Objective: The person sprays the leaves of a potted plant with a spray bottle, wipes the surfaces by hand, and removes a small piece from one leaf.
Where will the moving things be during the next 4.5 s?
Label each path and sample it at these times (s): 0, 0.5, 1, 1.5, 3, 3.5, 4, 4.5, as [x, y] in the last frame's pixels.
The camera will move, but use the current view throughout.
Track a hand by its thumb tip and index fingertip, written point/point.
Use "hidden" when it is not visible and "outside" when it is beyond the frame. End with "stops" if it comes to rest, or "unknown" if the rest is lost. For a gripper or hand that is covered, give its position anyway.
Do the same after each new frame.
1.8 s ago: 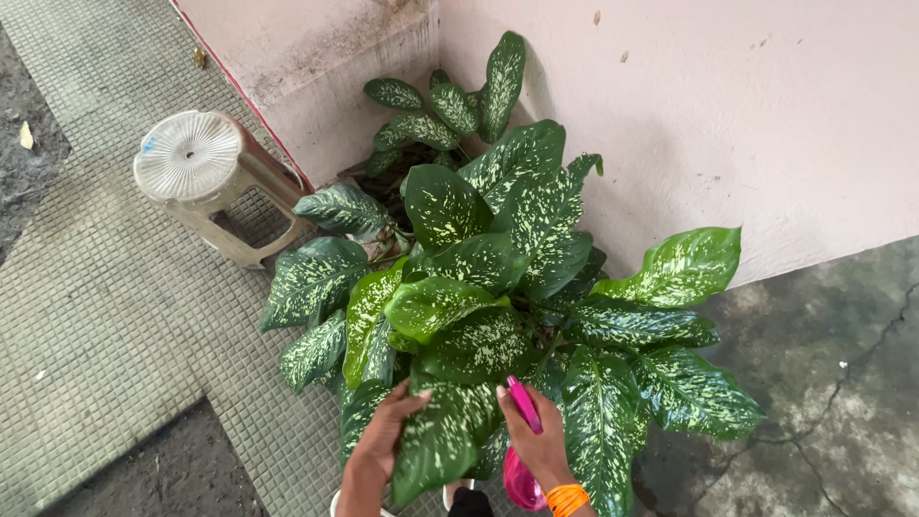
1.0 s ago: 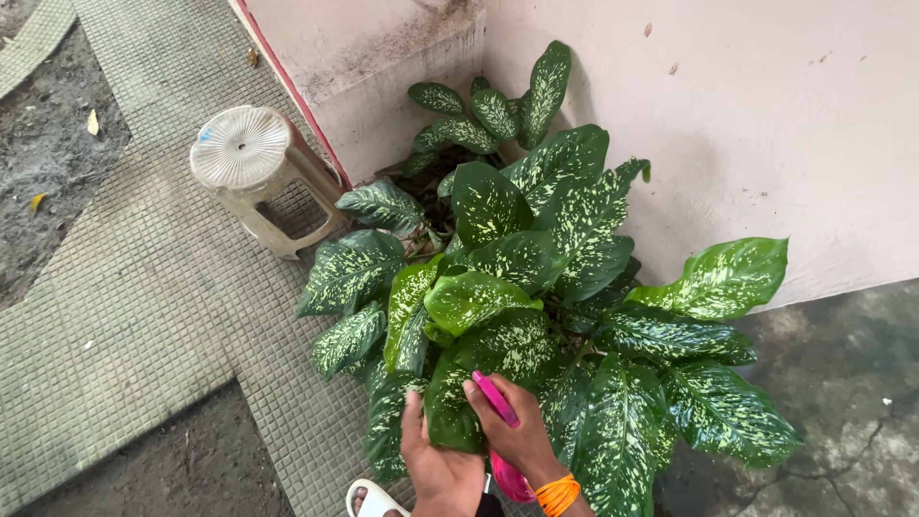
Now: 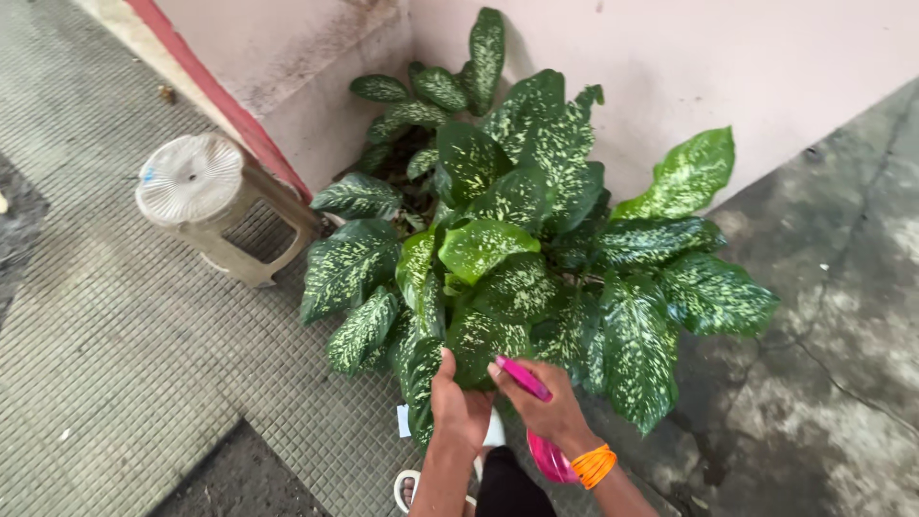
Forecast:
left hand: [444, 353]/[470, 339] [443, 354]/[472, 342] [439, 362]/[468, 347] [413, 363]/[464, 342] [404, 365]/[459, 340] [429, 359]/[462, 347] [452, 365]/[457, 351] [441, 372]/[451, 357]
right hand: [493, 373]/[501, 385] [500, 374]/[516, 395] [489, 386]/[500, 400] [483, 394]/[504, 411] [475, 403]/[495, 415] [479, 399]/[492, 415] [482, 394]/[503, 410] [483, 398]/[503, 414]

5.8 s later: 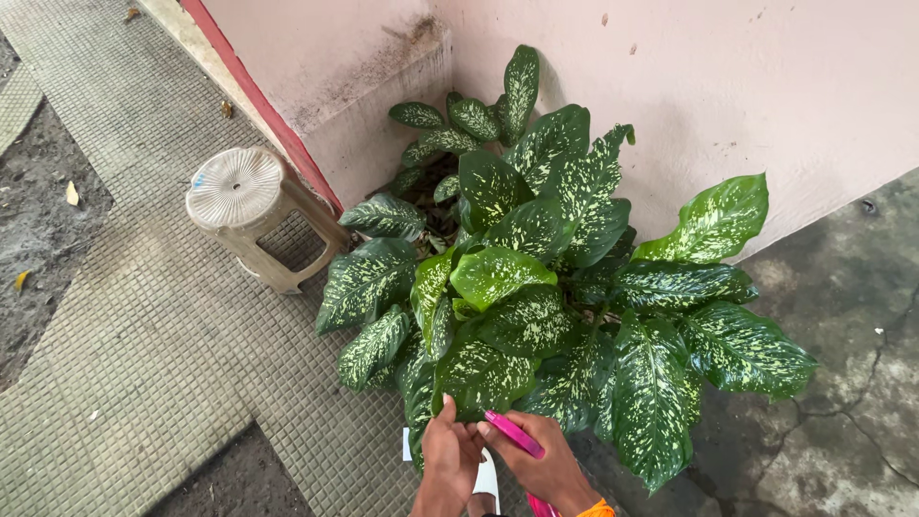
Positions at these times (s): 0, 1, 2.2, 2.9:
left hand: [445, 399]/[464, 394] [437, 395]/[466, 390] [433, 394]/[461, 386] [444, 426]/[437, 418]
right hand: [484, 430]/[500, 446] [488, 426]/[506, 446] [482, 436]/[501, 452] [502, 418]/[509, 429]

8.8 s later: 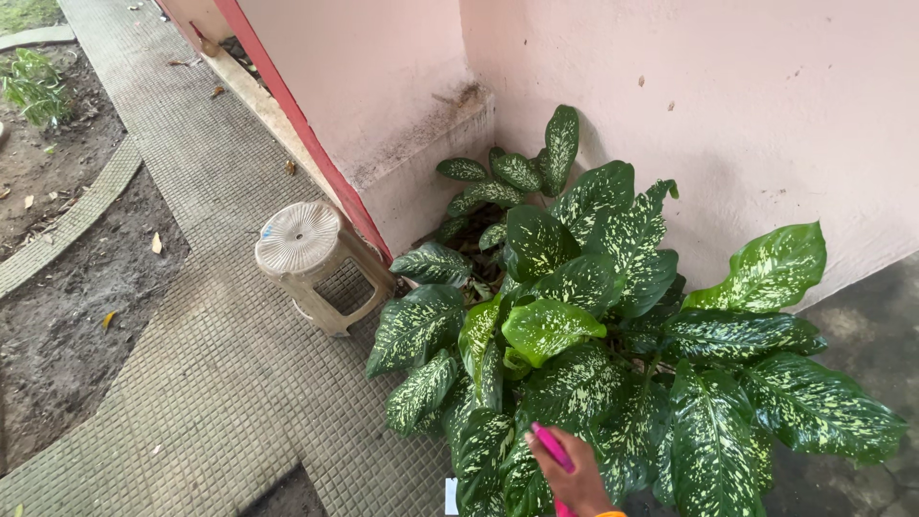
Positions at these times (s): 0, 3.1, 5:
right hand: [534, 444]/[538, 452] [529, 466]/[531, 466] [548, 439]/[554, 437]

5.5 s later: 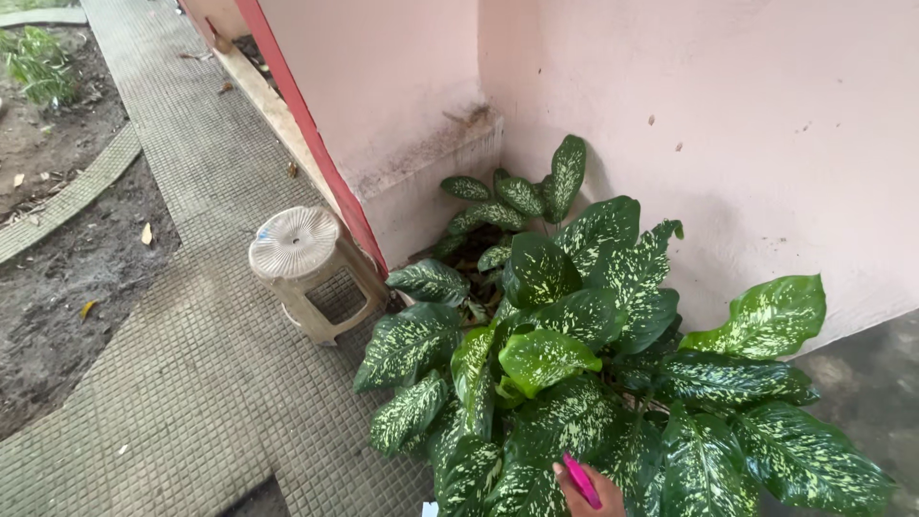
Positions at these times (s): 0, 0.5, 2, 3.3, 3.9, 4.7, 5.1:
pink spray bottle: [582, 484] outside outside outside outside outside outside
right hand: [559, 471]/[566, 488] [567, 510]/outside [526, 510]/outside [538, 514]/[541, 514] [544, 500]/[552, 507] [550, 497]/outside [552, 499]/[558, 512]

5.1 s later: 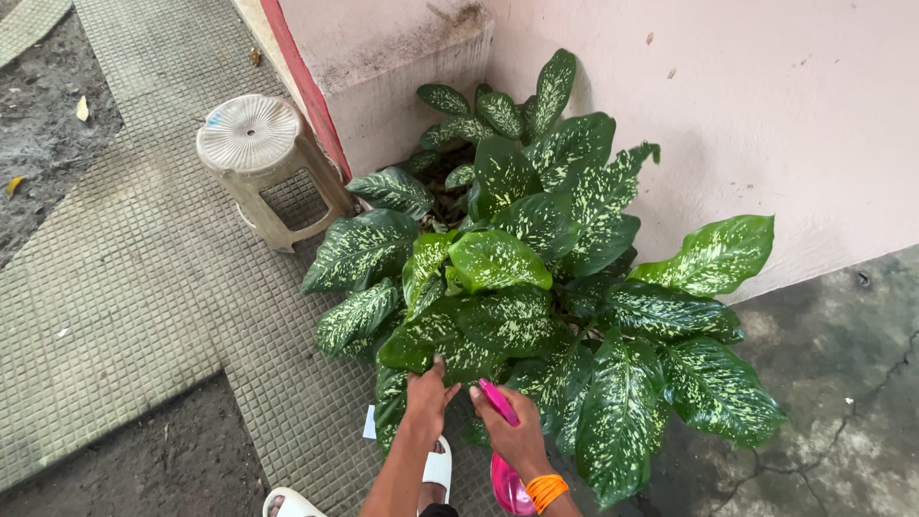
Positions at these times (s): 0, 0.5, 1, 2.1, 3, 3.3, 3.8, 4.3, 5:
pink spray bottle: [507, 449] [513, 450] [510, 451] [508, 426] [513, 428] [508, 433] [514, 417] [516, 425] [515, 430]
left hand: [438, 358]/[434, 355] [428, 364]/[430, 362] [428, 367]/[425, 365] [421, 361]/[436, 360] [406, 352]/[418, 348] [425, 335]/[435, 336] [430, 349]/[427, 340] [407, 325]/[439, 329] [463, 373]/[461, 360]
right hand: [475, 392]/[480, 405] [485, 393]/[490, 414] [478, 397]/[486, 412] [482, 375]/[485, 385] [478, 396]/[481, 398] [495, 385]/[496, 384] [485, 360]/[486, 378] [493, 367]/[492, 384] [495, 377]/[501, 378]

